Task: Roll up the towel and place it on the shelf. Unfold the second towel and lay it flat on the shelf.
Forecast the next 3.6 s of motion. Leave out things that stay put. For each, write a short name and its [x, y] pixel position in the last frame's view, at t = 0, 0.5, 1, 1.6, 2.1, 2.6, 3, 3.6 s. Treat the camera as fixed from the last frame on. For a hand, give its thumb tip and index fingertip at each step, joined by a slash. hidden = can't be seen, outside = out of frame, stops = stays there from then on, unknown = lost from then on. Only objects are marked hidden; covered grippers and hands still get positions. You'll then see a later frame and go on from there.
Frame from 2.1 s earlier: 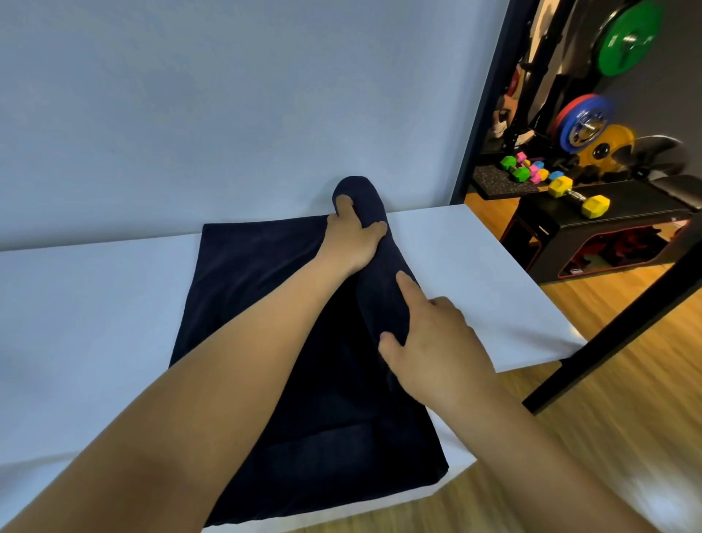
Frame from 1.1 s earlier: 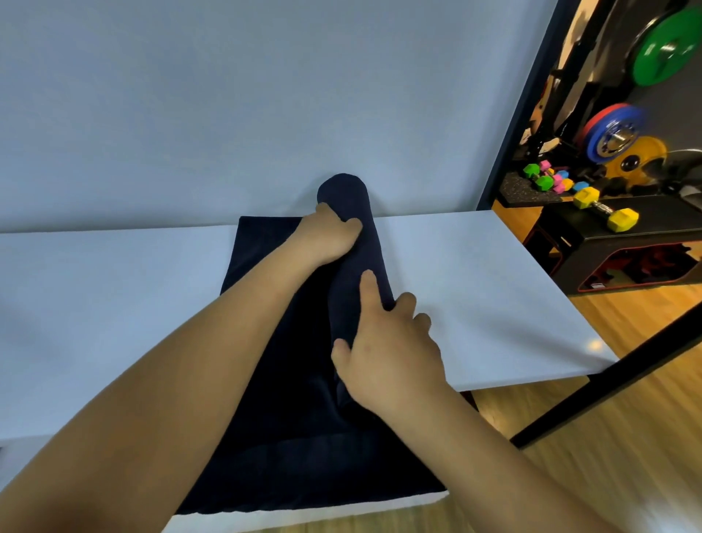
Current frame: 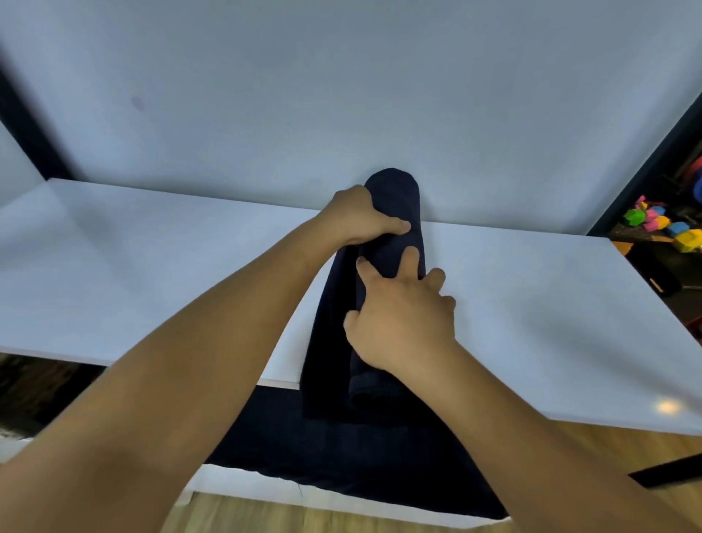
dark navy towel: [384, 280] [379, 269] [355, 258] [9, 242] outside outside outside outside
left hand: [412, 224]/[378, 216] [336, 256]/[341, 228] [296, 301]/[277, 236] outside outside outside [7, 382]/outside [267, 486]/[273, 475]
right hand: [354, 307]/[362, 248] [438, 298]/[414, 228] [399, 256]/[380, 218] [42, 221]/[83, 196] outside/[23, 168] [95, 303]/[118, 270] [202, 515]/[202, 500] [392, 507]/[393, 503]

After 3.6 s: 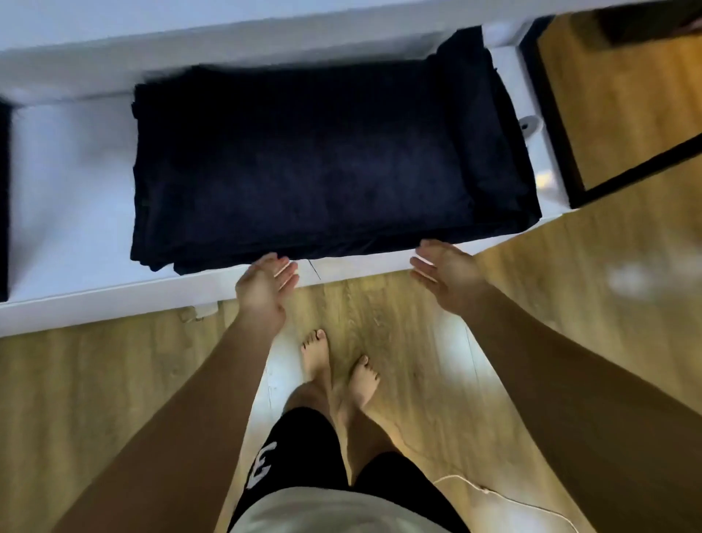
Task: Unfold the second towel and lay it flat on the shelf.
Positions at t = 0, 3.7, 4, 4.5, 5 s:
dark navy towel with white logo: [329, 159] [298, 218] [315, 118] [311, 56] outside
left hand: [278, 269]/[280, 258] outside unknown
right hand: [419, 248]/[419, 244] outside outside outside outside

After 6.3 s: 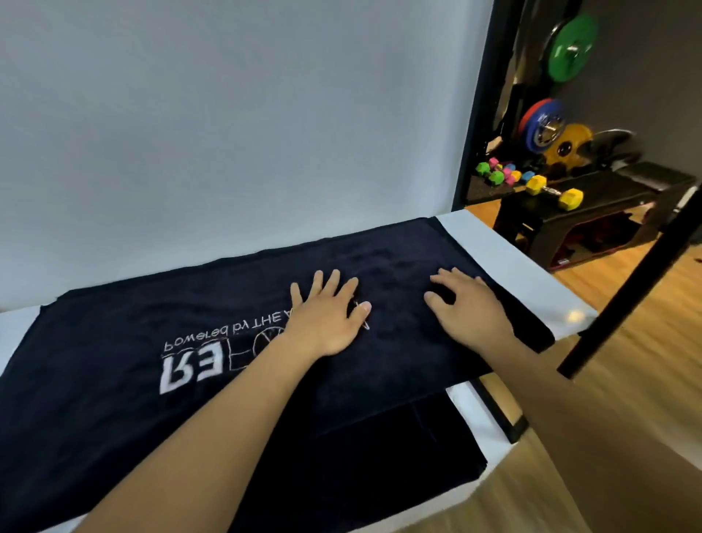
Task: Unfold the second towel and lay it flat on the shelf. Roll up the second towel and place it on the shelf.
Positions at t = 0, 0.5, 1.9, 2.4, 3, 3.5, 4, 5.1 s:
dark navy towel with white logo: [263, 335] [268, 331] [266, 335] [292, 330] [292, 331] [279, 333] [307, 321] [315, 326]
left hand: [366, 304]/[354, 277] [387, 303]/[367, 272] [443, 277]/[429, 247] [435, 271]/[429, 248] [436, 271]/[439, 252] [445, 234]/[433, 241] [468, 243]/[443, 238] [417, 223]/[419, 225]
right hand: [427, 293]/[428, 275] [454, 311]/[449, 279] [442, 248]/[438, 229] [546, 329]/[539, 339] [533, 326]/[543, 340] [514, 350]/[510, 348] [518, 334]/[537, 342] [516, 328]/[511, 317]

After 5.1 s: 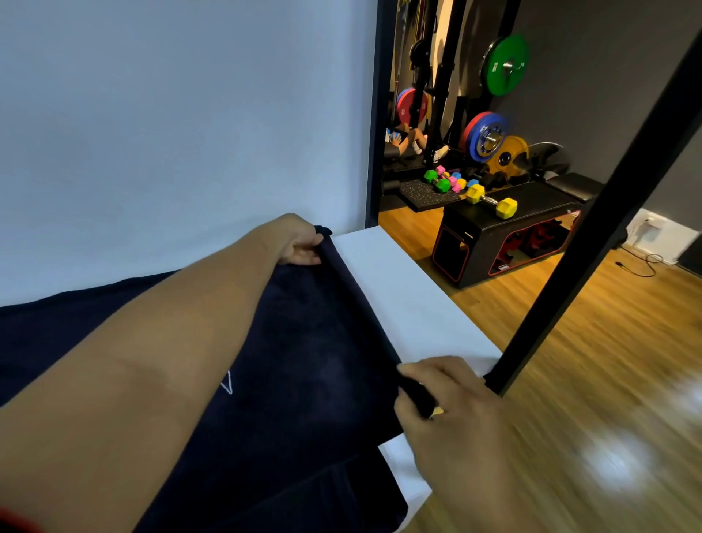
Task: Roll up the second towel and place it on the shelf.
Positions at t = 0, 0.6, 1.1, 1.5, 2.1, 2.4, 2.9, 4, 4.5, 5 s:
dark navy towel with white logo: [165, 385] [165, 391] [167, 392] [162, 402] [152, 402] [157, 392] [143, 392] [129, 401] [136, 397] [143, 394]
left hand: [318, 243]/[321, 244] [312, 242]/[319, 237] [323, 239]/[326, 244] [346, 249]/[324, 241] [314, 246]/[316, 243] [302, 238]/[297, 249] [291, 251]/[292, 235] [300, 259]/[304, 257] [297, 258]/[312, 243] [296, 246]/[295, 254]
right hand: [402, 383]/[394, 371] [400, 423]/[388, 398] [397, 392]/[419, 394] [370, 434]/[376, 400] [390, 445]/[377, 418] [379, 441]/[365, 415] [381, 438]/[352, 403] [346, 405]/[366, 397] [347, 412]/[356, 386] [355, 427]/[352, 385]

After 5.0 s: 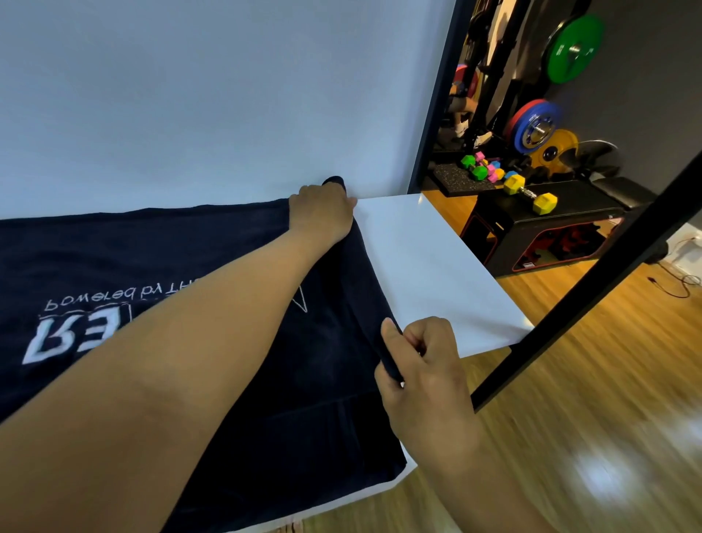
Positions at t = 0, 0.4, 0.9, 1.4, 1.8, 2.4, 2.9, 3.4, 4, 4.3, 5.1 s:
dark navy towel with white logo: [192, 310] [190, 314] [195, 314] [209, 311] [213, 311] [214, 311] [224, 307] [211, 309] [211, 316] [202, 314] [235, 312]
left hand: [343, 198]/[340, 207] [331, 191]/[323, 191] [335, 214]/[337, 212] [333, 208]/[322, 192] [338, 210]/[338, 196] [349, 219]/[357, 214] [336, 203]/[334, 187] [330, 198]/[328, 179] [310, 202]/[307, 218] [334, 221]/[320, 216] [348, 204]/[351, 195]
right hand: [384, 368]/[388, 330] [391, 383]/[372, 328] [365, 354]/[360, 340] [374, 348]/[398, 329] [381, 349]/[402, 334] [371, 350]/[400, 334] [381, 349]/[402, 307] [352, 388]/[349, 328] [347, 386]/[334, 346] [311, 361]/[307, 347] [375, 334]/[398, 281]

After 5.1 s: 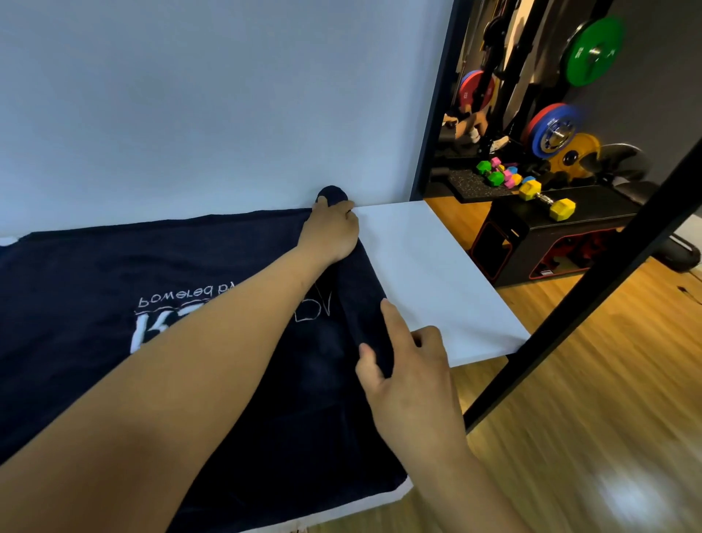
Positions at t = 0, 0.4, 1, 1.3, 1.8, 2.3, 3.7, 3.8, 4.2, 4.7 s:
dark navy towel with white logo: [230, 316] [228, 317] [220, 315] [220, 316] [194, 324] [192, 327] [205, 327] [204, 326] [201, 321] [225, 312]
left hand: [345, 212]/[350, 202] [358, 211]/[337, 195] [338, 213]/[346, 209] [330, 213]/[341, 208] [327, 212]/[307, 205] [305, 216]/[299, 201] [284, 209]/[288, 205] [288, 203]/[283, 218] [315, 227]/[288, 207] [336, 225]/[322, 211]
right hand: [361, 340]/[386, 288] [355, 354]/[372, 311] [343, 325]/[345, 315] [345, 326]/[373, 281] [328, 399]/[329, 328] [311, 332]/[313, 283] [302, 345]/[304, 286] [296, 351]/[297, 309] [298, 329]/[298, 297] [343, 321]/[363, 268]

